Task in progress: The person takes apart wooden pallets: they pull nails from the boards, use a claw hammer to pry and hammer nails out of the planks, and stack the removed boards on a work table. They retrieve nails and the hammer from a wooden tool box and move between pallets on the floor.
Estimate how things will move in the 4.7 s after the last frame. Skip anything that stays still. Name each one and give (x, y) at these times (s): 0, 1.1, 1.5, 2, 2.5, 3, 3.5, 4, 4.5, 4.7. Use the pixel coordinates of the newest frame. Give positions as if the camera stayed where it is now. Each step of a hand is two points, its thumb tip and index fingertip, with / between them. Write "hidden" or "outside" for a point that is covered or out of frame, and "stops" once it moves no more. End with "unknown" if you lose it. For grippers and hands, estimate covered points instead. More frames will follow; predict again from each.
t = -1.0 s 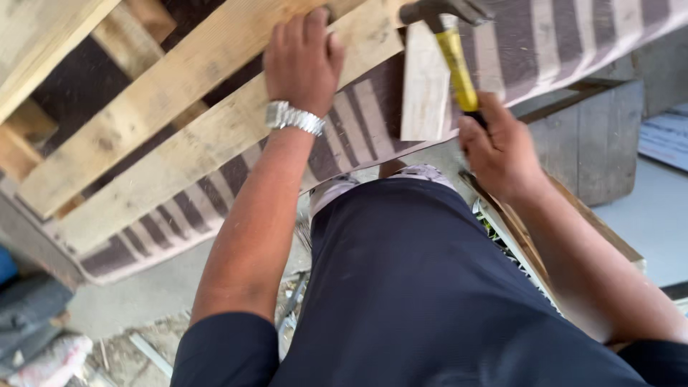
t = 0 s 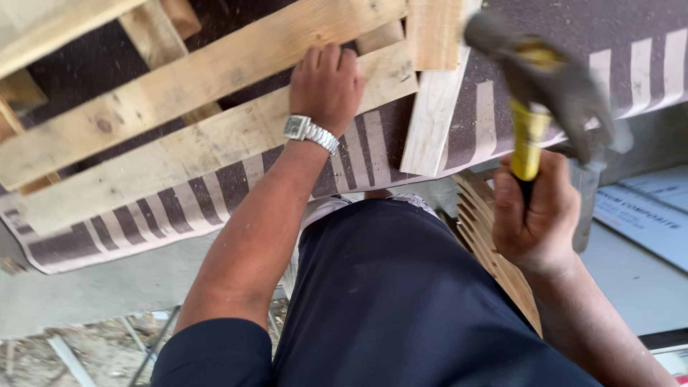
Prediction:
claw hammer with yellow and black handle: (531, 120) (530, 147) (568, 164) (647, 200) (455, 115) (460, 84) (425, 139) (229, 208) (154, 227) (153, 232)
left hand: (357, 70)/(346, 60) (367, 68)/(355, 52) (366, 68)/(355, 55) (370, 68)/(357, 53) (364, 73)/(353, 61) (365, 57)/(355, 43) (208, 201)/(188, 188) (66, 212)/(66, 201) (63, 212)/(68, 214) (68, 209)/(68, 211)
right hand: (500, 170)/(507, 161) (494, 162)/(500, 168) (535, 170)/(537, 173) (498, 159)/(508, 148) (466, 160)/(479, 155) (455, 136)/(465, 134) (419, 178)/(432, 180) (243, 235)/(252, 232) (165, 243)/(170, 250) (159, 249)/(164, 254)

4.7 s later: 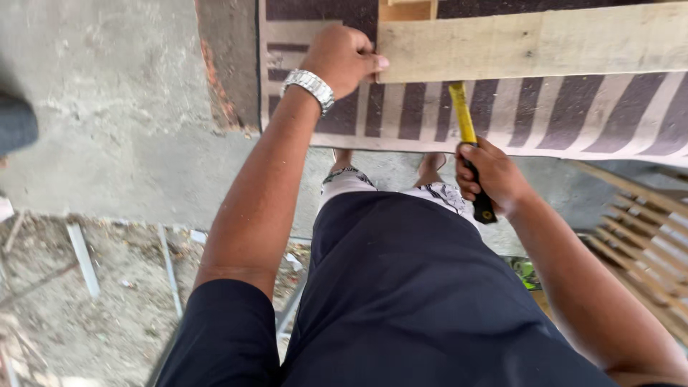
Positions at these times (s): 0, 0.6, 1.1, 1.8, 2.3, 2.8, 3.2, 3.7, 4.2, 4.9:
claw hammer with yellow and black handle: (466, 125) (446, 146) (396, 170) (375, 158) (437, 177) (450, 143) (453, 153) (437, 176) (425, 206) (443, 189)
left hand: (384, 61)/(368, 65) (402, 47)/(384, 57) (410, 55)/(383, 61) (410, 53)/(380, 62) (412, 47)/(386, 58) (419, 51)/(398, 58) (420, 53)/(403, 57) (406, 50)/(377, 59) (313, 92)/(326, 91) (381, 45)/(387, 45)
right hand: (464, 147)/(462, 155) (437, 164)/(431, 170) (404, 201)/(414, 188) (385, 187)/(397, 170) (469, 202)/(471, 179) (491, 176)/(493, 151) (494, 183)/(497, 152) (463, 210)/(475, 192) (429, 242)/(445, 224) (429, 227)/(445, 210)

